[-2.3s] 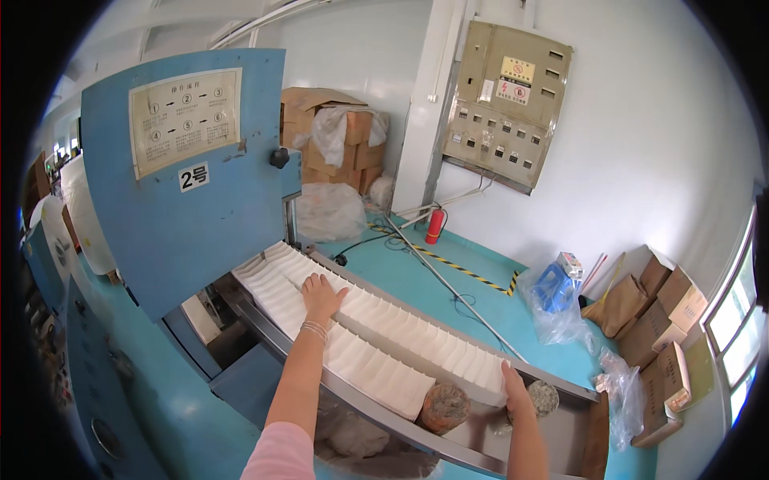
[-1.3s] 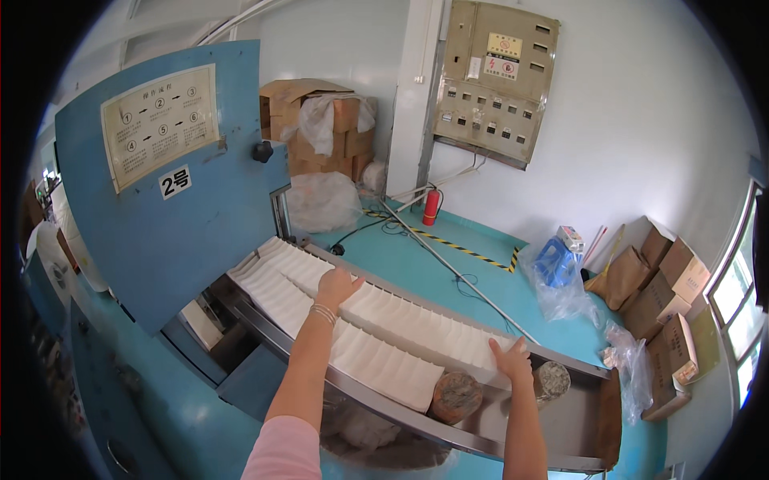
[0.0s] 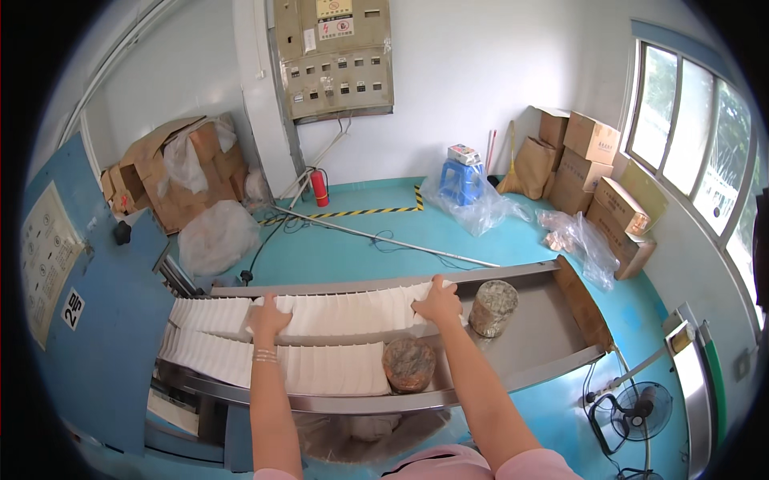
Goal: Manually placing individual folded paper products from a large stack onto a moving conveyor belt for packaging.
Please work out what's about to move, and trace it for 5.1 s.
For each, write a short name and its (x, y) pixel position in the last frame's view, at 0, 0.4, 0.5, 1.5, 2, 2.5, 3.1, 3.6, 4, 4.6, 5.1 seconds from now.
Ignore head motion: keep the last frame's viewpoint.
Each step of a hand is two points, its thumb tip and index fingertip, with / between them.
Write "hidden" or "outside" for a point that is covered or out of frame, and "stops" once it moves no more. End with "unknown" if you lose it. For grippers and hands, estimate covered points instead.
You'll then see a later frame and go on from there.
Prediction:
long row of folded white tissues: (351, 313) (355, 294) (357, 286) (735, 360) (729, 386) (716, 403) (715, 416) (714, 381) (722, 378) (714, 370) (716, 369)
left hand: (292, 312)/(275, 294) (273, 300)/(258, 281) (272, 293)/(257, 273) (715, 312)/(721, 291) unknown
right hand: (418, 308)/(443, 279) (425, 280)/(452, 249) (434, 272)/(461, 239) unknown

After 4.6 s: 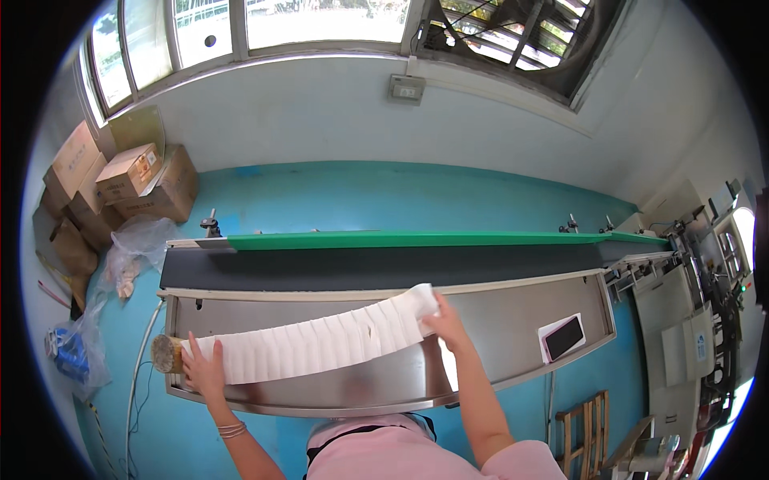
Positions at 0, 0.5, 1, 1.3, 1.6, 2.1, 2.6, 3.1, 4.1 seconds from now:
small white tissue stack: (421, 305) (511, 258) stops
small white tissue stack: hidden hidden (447, 281) (618, 298) stops
small white tissue stack: hidden hidden hidden hidden (382, 324) (572, 316) stops
small white tissue stack: hidden hidden hidden hidden hidden hidden (434, 281) (562, 288) (562, 288)
small white tissue stack: hidden hidden hidden hidden hidden hidden hidden (375, 332) (514, 303)
left hand: (221, 345)/(193, 334) (226, 347)/(199, 336) (232, 352)/(203, 340) (234, 355)/(205, 343) (234, 358)/(205, 346) (248, 370)/(216, 353) (253, 371)/(219, 354) (260, 377)/(226, 357) (272, 384)/(238, 361)
right hand: (432, 315)/(436, 291) (416, 318)/(416, 307) (451, 291)/(460, 278) (412, 319)/(410, 309) (417, 320)/(417, 299) (407, 325)/(404, 311) (446, 291)/(454, 280) (413, 328)/(410, 304) (442, 285)/(446, 273)

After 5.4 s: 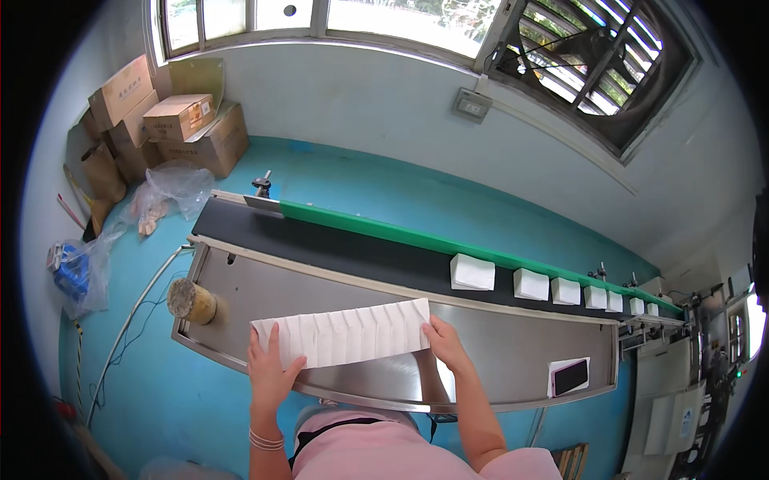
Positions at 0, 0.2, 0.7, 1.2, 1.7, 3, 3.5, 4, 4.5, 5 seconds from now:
small white tissue stack: hidden (419, 319) (602, 303) stops
small white tissue stack: hidden hidden hidden (456, 279) (596, 311) stops
small white tissue stack: hidden hidden hidden hidden (403, 322) (554, 305) stops
small white tissue stack: hidden hidden hidden hidden hidden (451, 268) (514, 288) stops
left hand: (304, 362)/(276, 327) (301, 363)/(273, 329) (311, 368)/(284, 332) (314, 369)/(287, 335) (317, 371)/(290, 336) (330, 373)/(307, 338) (327, 371)/(305, 335) (299, 352)/(270, 327) (311, 352)/(285, 327) (311, 361)/(283, 333)
right hand: (423, 328)/(422, 314) (432, 324)/(432, 302) (419, 327)/(417, 319) (458, 294)/(459, 287) (419, 333)/(417, 309) (444, 281)/(446, 276) (472, 307)/(472, 303) (423, 315)/(422, 305) (402, 325)/(401, 305) (415, 307)/(411, 303)

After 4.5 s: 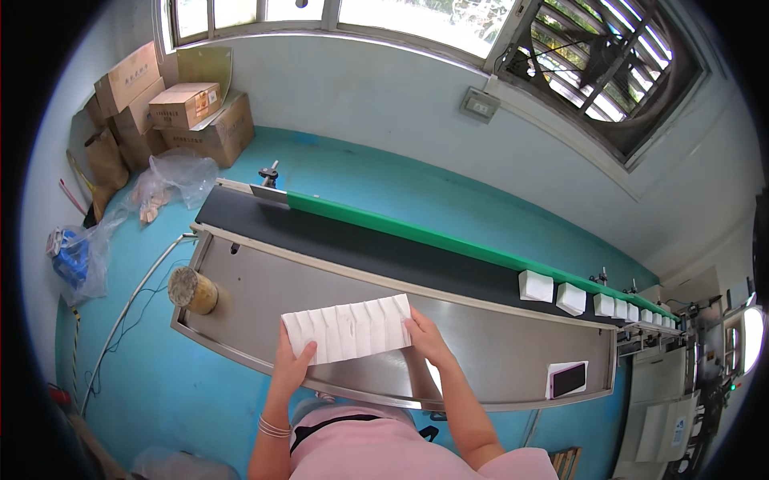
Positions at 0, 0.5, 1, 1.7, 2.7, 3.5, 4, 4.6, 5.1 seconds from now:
long row of folded white tissues: (348, 329) (346, 334) (352, 333) (353, 334) (349, 336) (342, 334) (338, 333) (404, 323) (397, 317)
small white tissue stack: hidden hidden (407, 318) (621, 296) stops
small white tissue stack: hidden hidden hidden hidden (381, 324) (572, 277) stops
small white tissue stack: hidden hidden hidden hidden hidden hidden (345, 326) (520, 314) (509, 264)
left hand: (315, 345)/(289, 319) (315, 354)/(287, 325) (326, 355)/(295, 325) (338, 365)/(303, 329) (350, 366)/(309, 330) (361, 364)/(362, 328) (358, 363)/(369, 335) (410, 355)/(415, 323) (390, 357)/(399, 325)
right hand: (408, 320)/(407, 301) (422, 303)/(417, 299) (412, 326)/(412, 299) (399, 331)/(400, 306) (392, 336)/(395, 305) (376, 325)/(376, 306) (373, 337)/(373, 304) (440, 322)/(440, 291) (435, 278)/(448, 263)

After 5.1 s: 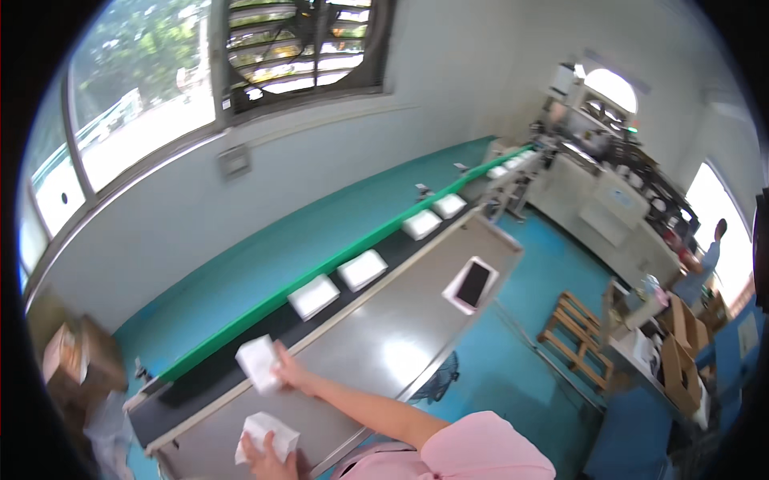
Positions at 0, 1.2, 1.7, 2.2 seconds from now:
long row of folded white tissues: (268, 438) (241, 466) (239, 459) (242, 470)
small white tissue stack: (260, 362) (203, 405) stops
small white tissue stack: hidden (243, 392) (254, 364) (254, 364)
small white tissue stack: hidden hidden (239, 446) (241, 374)
left hand: (297, 464)/(273, 443) (273, 473)/(252, 456) (270, 469)/(240, 452) outside/(232, 476)
right hand: (273, 380)/(276, 355) (256, 394)/(257, 379) (254, 450)/(242, 437) (248, 427)/(243, 413)

